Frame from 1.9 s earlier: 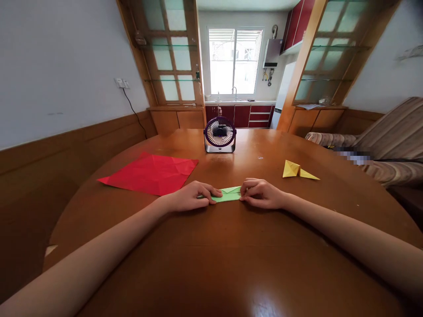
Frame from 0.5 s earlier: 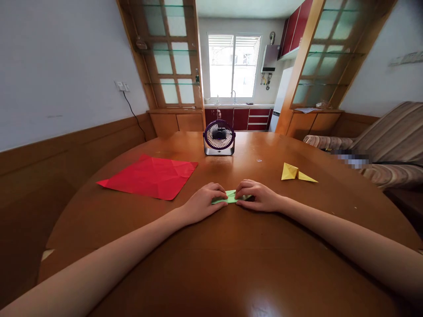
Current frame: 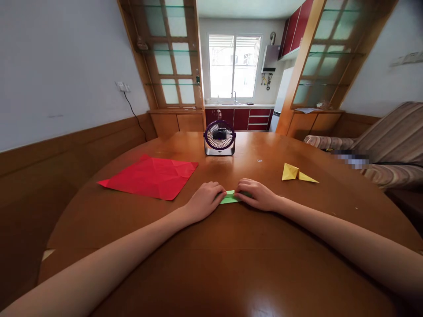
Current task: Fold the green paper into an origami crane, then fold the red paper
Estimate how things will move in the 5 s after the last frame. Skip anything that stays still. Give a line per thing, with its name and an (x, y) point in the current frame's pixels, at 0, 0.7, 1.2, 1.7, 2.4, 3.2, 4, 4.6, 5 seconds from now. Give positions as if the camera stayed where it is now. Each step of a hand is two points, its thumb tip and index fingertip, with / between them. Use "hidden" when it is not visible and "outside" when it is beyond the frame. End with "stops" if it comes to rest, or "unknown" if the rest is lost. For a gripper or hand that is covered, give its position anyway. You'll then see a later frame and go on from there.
left hand: (227, 193)/(226, 198) (223, 196)/(224, 194) (224, 198)/(224, 199) (225, 198)/(226, 201) (214, 200)/(214, 201) (216, 198)/(211, 192) (218, 195)/(219, 199) (224, 196)/(224, 199) (224, 198)/(223, 199)
right hand: (236, 195)/(236, 198) (237, 193)/(231, 191) (235, 198)/(232, 196) (235, 198)/(231, 195) (237, 194)/(235, 197) (237, 195)/(234, 198) (238, 198)/(235, 199) (235, 201)/(231, 197) (237, 196)/(235, 198)

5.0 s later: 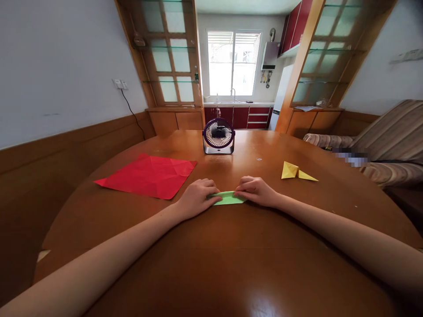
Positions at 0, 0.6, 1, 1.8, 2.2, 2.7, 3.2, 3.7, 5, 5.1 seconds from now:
green origami paper: (227, 198) (225, 196) (226, 199) (225, 200) (225, 201) (225, 201) (225, 200) (225, 200) (229, 201) (238, 200)
left hand: (223, 197)/(221, 198) (220, 191)/(218, 188) (217, 187)/(220, 192) (220, 199)/(221, 198) (222, 201)/(222, 202) (215, 203)/(216, 208) (198, 204)/(197, 214) (187, 203)/(186, 208) (222, 204)/(240, 199) (221, 206)/(242, 201)
right hand: (236, 195)/(234, 197) (238, 188)/(235, 186) (239, 191)/(238, 193) (230, 198)/(234, 198) (229, 201)/(231, 201) (236, 203)/(231, 201) (242, 204)/(231, 203) (245, 205)/(231, 204) (253, 202)/(250, 203) (255, 201)/(251, 202)

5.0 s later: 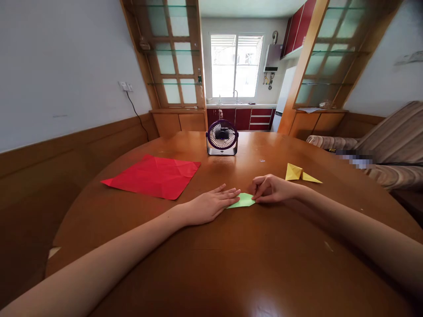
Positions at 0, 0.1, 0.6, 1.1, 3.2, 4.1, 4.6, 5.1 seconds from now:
green origami paper: (233, 202) (242, 201) (244, 200) (243, 201) (228, 202) (229, 197) (238, 198) (240, 204)
left hand: (226, 205)/(244, 200) (225, 207)/(246, 202) (236, 229)/(247, 203) (237, 229)/(246, 201) unknown
right hand: (257, 203)/(253, 204) (259, 202)/(255, 203) (263, 193)/(254, 193) (260, 220)/(244, 196) (232, 207)/(242, 207) (233, 203)/(233, 194) (233, 190)/(237, 188) (237, 192)/(239, 195)

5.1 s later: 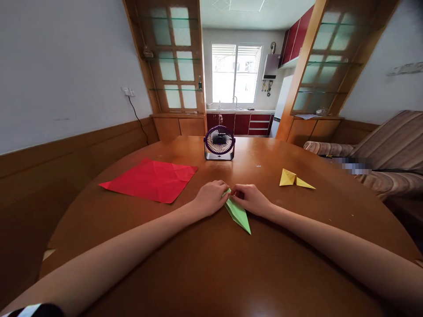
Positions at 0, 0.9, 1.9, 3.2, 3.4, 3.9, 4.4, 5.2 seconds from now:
left hand: (228, 193)/(229, 190) (241, 220)/(228, 188) (224, 211)/(229, 209) (223, 210)/(226, 210) (221, 210)/(225, 211) (224, 205)/(221, 208) (224, 202)/(220, 207) (225, 201)/(220, 189)
right hand: (232, 197)/(233, 200) (238, 204)/(234, 204) (241, 207)/(233, 207) (239, 209)/(230, 211) (238, 209)/(231, 211) (234, 205)/(234, 207) (230, 202)/(235, 205) (232, 201)/(234, 200)

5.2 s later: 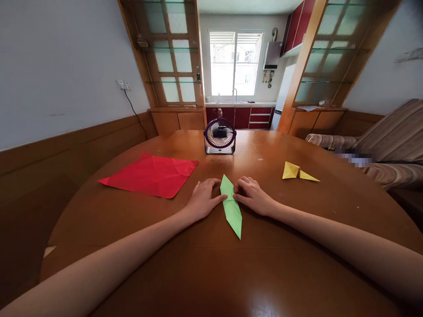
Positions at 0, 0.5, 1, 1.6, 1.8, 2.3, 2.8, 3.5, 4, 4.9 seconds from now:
left hand: (227, 195)/(222, 183) (223, 193)/(224, 191) (217, 189)/(221, 187) (218, 191)/(221, 192) (217, 190)/(221, 191) (221, 195)/(228, 196) (221, 200)/(229, 199) (221, 194)/(224, 185) (226, 207)/(238, 197) (227, 209)/(237, 196)
right hand: (234, 194)/(237, 194) (239, 194)/(236, 193) (235, 197)/(233, 197) (230, 206)/(231, 198) (230, 206)/(231, 198) (229, 206)/(232, 197) (246, 209)/(237, 208) (240, 205)/(234, 196) (240, 204)/(236, 202) (244, 210)/(238, 209)

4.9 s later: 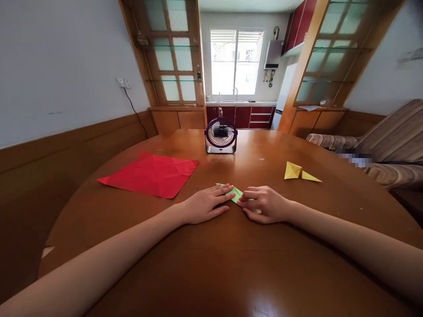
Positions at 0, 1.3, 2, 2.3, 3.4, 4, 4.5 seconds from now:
green origami paper: (238, 198) (245, 203) (243, 202) (243, 202) (234, 188) (242, 206) (243, 210)
left hand: (228, 209)/(238, 196) (230, 215)/(243, 205) (231, 216)/(242, 205) (231, 208)/(239, 195) (229, 193)/(228, 194) (226, 187)/(223, 183) (233, 201)/(234, 204)
right hand: (246, 210)/(240, 210) (250, 197)/(245, 202) (247, 196)/(249, 202) (247, 199)/(248, 204) (246, 186)/(239, 186) (241, 199)/(240, 199) (240, 200)/(241, 203)

